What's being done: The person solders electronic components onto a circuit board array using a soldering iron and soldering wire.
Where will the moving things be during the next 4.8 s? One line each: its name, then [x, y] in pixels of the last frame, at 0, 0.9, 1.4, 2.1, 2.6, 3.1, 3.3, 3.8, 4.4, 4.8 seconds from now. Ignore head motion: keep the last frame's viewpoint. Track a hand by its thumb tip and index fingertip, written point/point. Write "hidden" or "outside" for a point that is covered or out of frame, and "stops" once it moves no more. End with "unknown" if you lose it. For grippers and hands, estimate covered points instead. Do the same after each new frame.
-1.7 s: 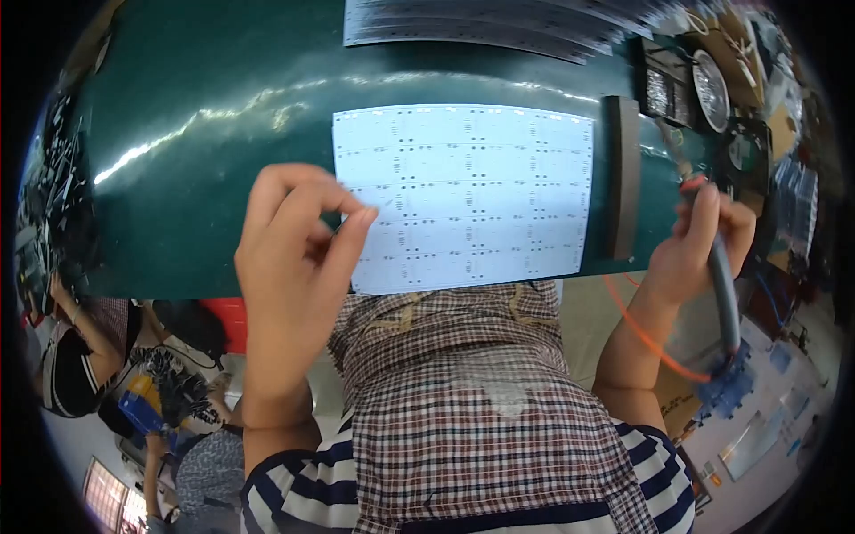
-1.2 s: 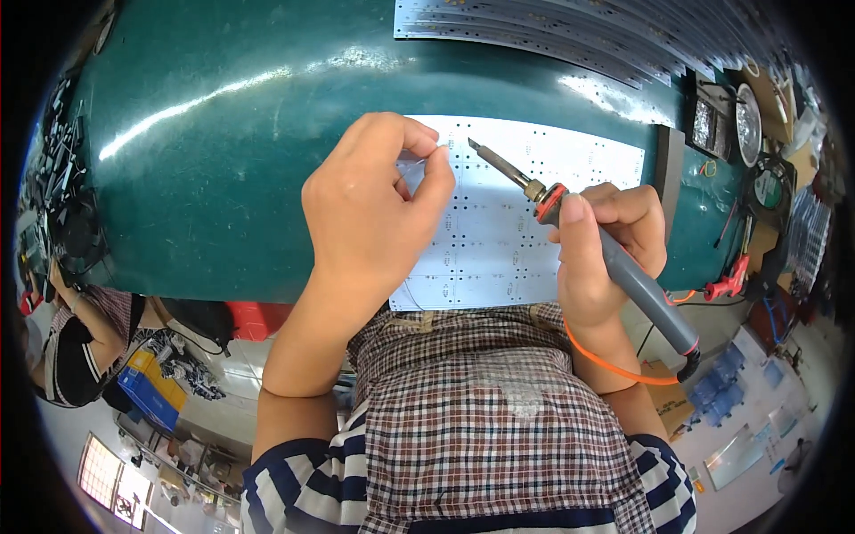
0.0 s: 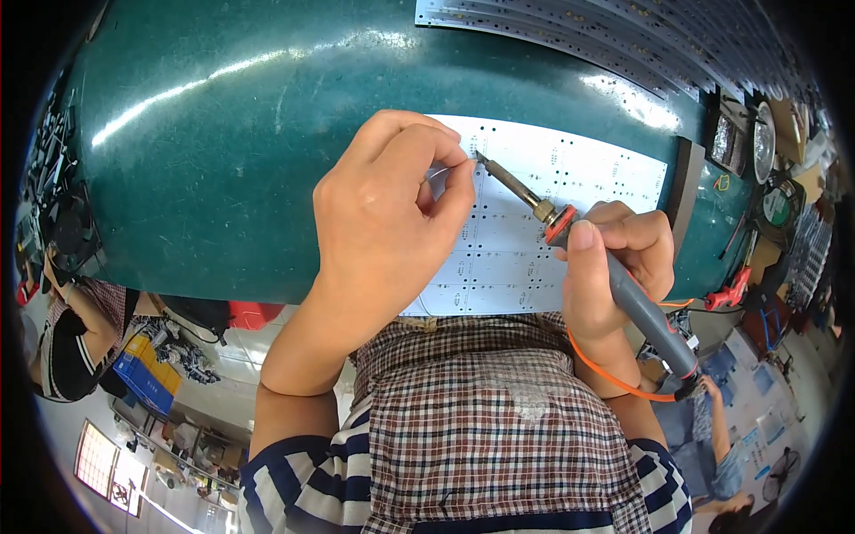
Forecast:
grey and red soldering iron: [592, 251] [580, 282] [575, 291] [580, 307] [568, 313] [564, 316] [564, 321] [567, 325] [561, 319] [562, 343]
thin solder wire: [461, 163] [458, 193] [459, 199] [457, 229] [460, 229] [460, 232] [459, 233] [445, 259] [451, 255] [458, 264]
left hand: [455, 164]/[450, 162] [457, 199]/[443, 198] [450, 204]/[450, 196] [441, 239]/[437, 234] [450, 238]/[442, 235] [449, 240]/[448, 234] [445, 241]/[445, 235] [441, 261]/[425, 264] [450, 260]/[430, 264] [450, 271]/[435, 279]
right hand: [568, 228]/[604, 237] [554, 264]/[593, 269] [548, 274]/[586, 277] [559, 291]/[594, 297] [545, 299]/[580, 301] [540, 303]/[575, 308] [539, 305]/[574, 309] [547, 308]/[580, 313] [540, 301]/[572, 310] [546, 328]/[576, 335]

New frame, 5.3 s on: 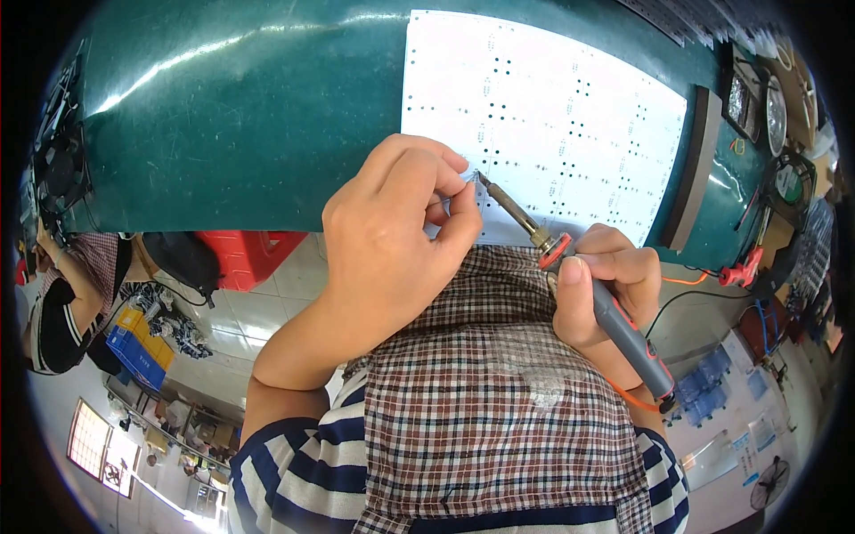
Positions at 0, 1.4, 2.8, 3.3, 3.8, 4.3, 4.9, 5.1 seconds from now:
grey and red soldering iron: [578, 276] [582, 302] [566, 312] [569, 316] [705, 259] [702, 222] hidden hidden
thin solder wire: [469, 182] [463, 213] [467, 221] [467, 227] [382, 172] [376, 152] outside hidden
white circuit board panel: [541, 127] [541, 127] [541, 127] [541, 127] [541, 127] [556, 136] hidden hidden
left hand: [460, 190]/[450, 192] [443, 223]/[441, 218] [450, 231]/[449, 229] [450, 235]/[449, 232] [391, 177]/[375, 173] [392, 157]/[373, 115] unknown
right hand: [551, 260]/[589, 262] [563, 286]/[597, 292] [540, 296]/[576, 298] [545, 299]/[578, 303] [708, 230]/[719, 244] [681, 191]/[696, 186] unknown

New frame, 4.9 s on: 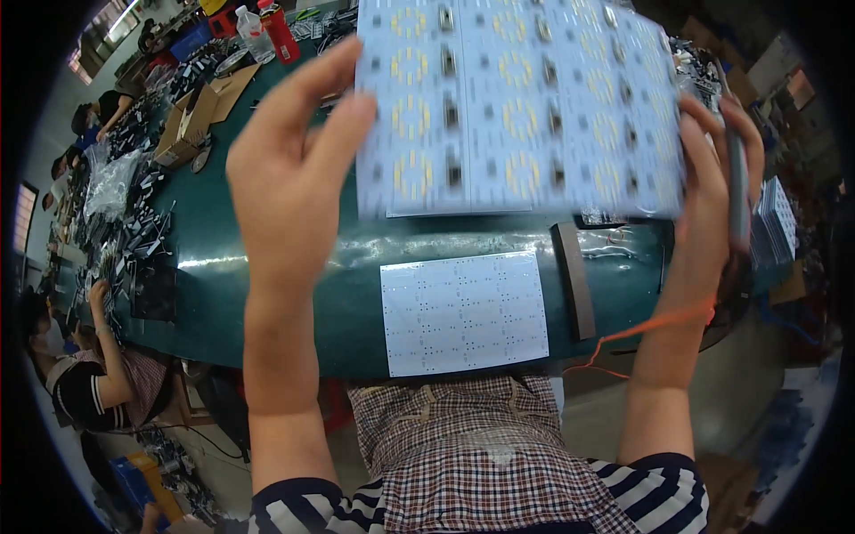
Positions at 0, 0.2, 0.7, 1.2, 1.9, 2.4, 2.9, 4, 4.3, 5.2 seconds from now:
grey and red soldering iron: [736, 174] [666, 58] [705, 185] [577, 333] [612, 280] [596, 299] [593, 297] [589, 300] [592, 301] [593, 317]
thin solder wire: [368, 212] [368, 158] [410, 341] [510, 365] [519, 309] [522, 277] [521, 276] [521, 279] [522, 280] [523, 294]
white circuit board panel: [521, 104] [496, 26] [484, 46] hidden hidden hidden hidden hidden hidden hidden
left hand: [361, 102]/[345, 55] [380, 19]/[372, 7] [288, 163]/[314, 151] [510, 360]/[498, 357] [510, 311]/[509, 306] [517, 289]/[511, 285] [515, 285]/[509, 284] [516, 287]/[511, 284] [515, 289]/[510, 285] [516, 304]/[513, 298]
right hand: [692, 122]/[720, 104] [626, 34]/[633, 22] [690, 148]/[680, 134] [533, 367]/[564, 341] [613, 305]/[609, 275] [582, 298]/[601, 294] [590, 283]/[600, 291] [586, 286]/[597, 295] [589, 289]/[599, 296] [586, 307]/[603, 310]

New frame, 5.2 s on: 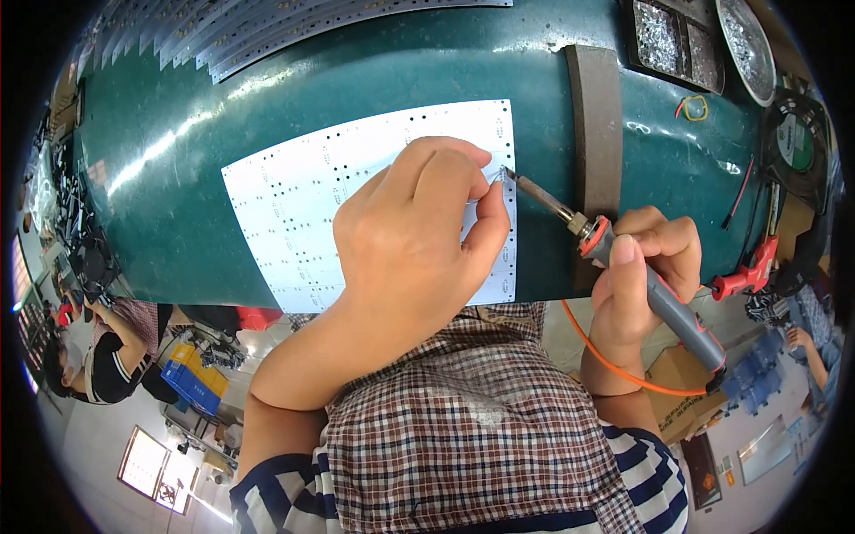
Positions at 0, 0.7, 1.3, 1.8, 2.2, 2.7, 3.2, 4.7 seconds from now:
grey and red soldering iron: [620, 260] [619, 269] [613, 295] [610, 299] [611, 306] [602, 324] [598, 326] [584, 349]
thin solder wire: [496, 178] [503, 192] [501, 220] [504, 226] [504, 241] [505, 256] [501, 258] [493, 283]
left hand: [481, 189]/[469, 191] [485, 203]/[475, 205] [484, 228]/[477, 230] [484, 232]/[480, 234] [487, 244]/[485, 244] [491, 260]/[485, 259] [488, 261]/[484, 258] [477, 285]/[473, 286]
right hand: [613, 239]/[641, 251] [614, 248]/[638, 261] [602, 279]/[630, 287] [602, 284]/[628, 293] [602, 291]/[629, 299] [591, 315]/[618, 316] [588, 316]/[614, 317] [573, 341]/[602, 338]

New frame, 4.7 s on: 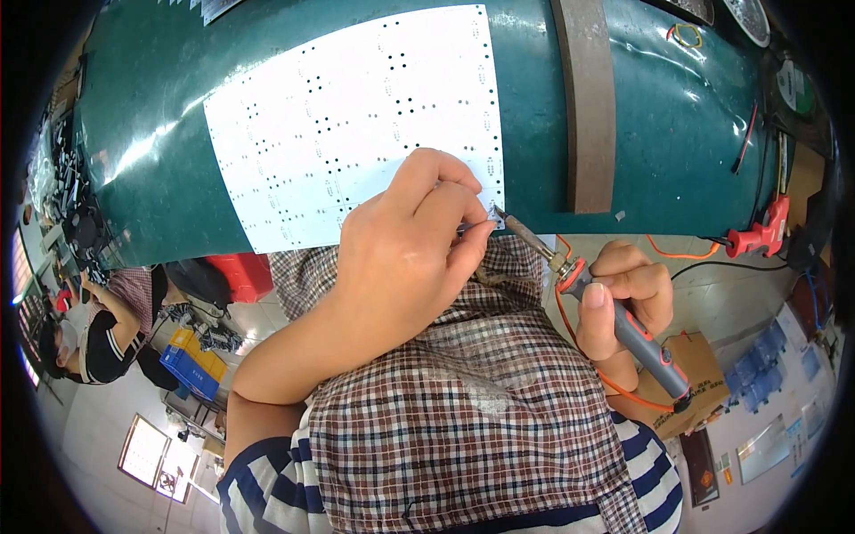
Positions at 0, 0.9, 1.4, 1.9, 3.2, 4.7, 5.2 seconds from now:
grey and red soldering iron: [593, 296] [593, 304] [602, 282] [590, 269] [571, 137] [582, 200] [565, 192]
thin solder wire: [488, 220] [485, 215] [474, 189] [475, 180] [417, 65] [427, 118] [425, 110]
left hand: [470, 225]/[465, 222] [464, 224]/[467, 216] [459, 197]/[454, 192] [456, 187]/[451, 182] [406, 75]/[392, 76] [420, 132]/[405, 129] [416, 126]/[402, 120]
right hand: [580, 287]/[613, 285] [573, 290]/[610, 291] [589, 268]/[621, 273] [574, 256]/[609, 262] [546, 104]/[590, 119] [565, 178]/[609, 188] [546, 169]/[589, 181]

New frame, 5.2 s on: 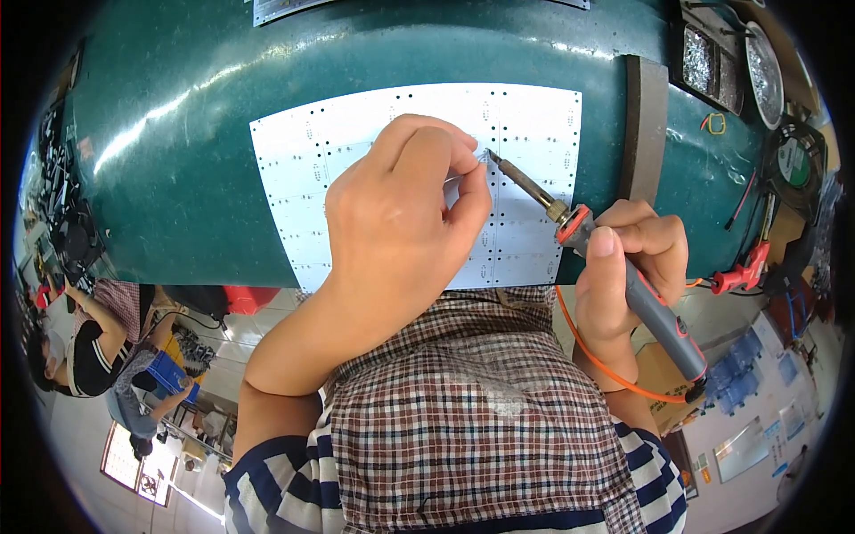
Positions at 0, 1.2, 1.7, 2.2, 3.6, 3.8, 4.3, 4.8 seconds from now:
grey and red soldering iron: [598, 251] [596, 287] [589, 289] [585, 293] [576, 309] [576, 311] [578, 312] [576, 322]
thin solder wire: [481, 160] [480, 205] [482, 202] [484, 206] [476, 225] [478, 227] [468, 234] [475, 247]
left hand: [468, 173]/[461, 168] [460, 215]/[460, 209] [462, 210]/[460, 201] [467, 214]/[464, 204] [461, 230]/[458, 226] [460, 233]/[460, 223] [461, 242]/[459, 236] [459, 255]/[454, 254]
right hand: [586, 231]/[617, 243] [580, 273]/[611, 278] [572, 273]/[604, 280] [570, 279]/[602, 285] [561, 297]/[592, 300] [560, 299]/[590, 302] [561, 298]/[593, 303] [561, 311]/[591, 312]

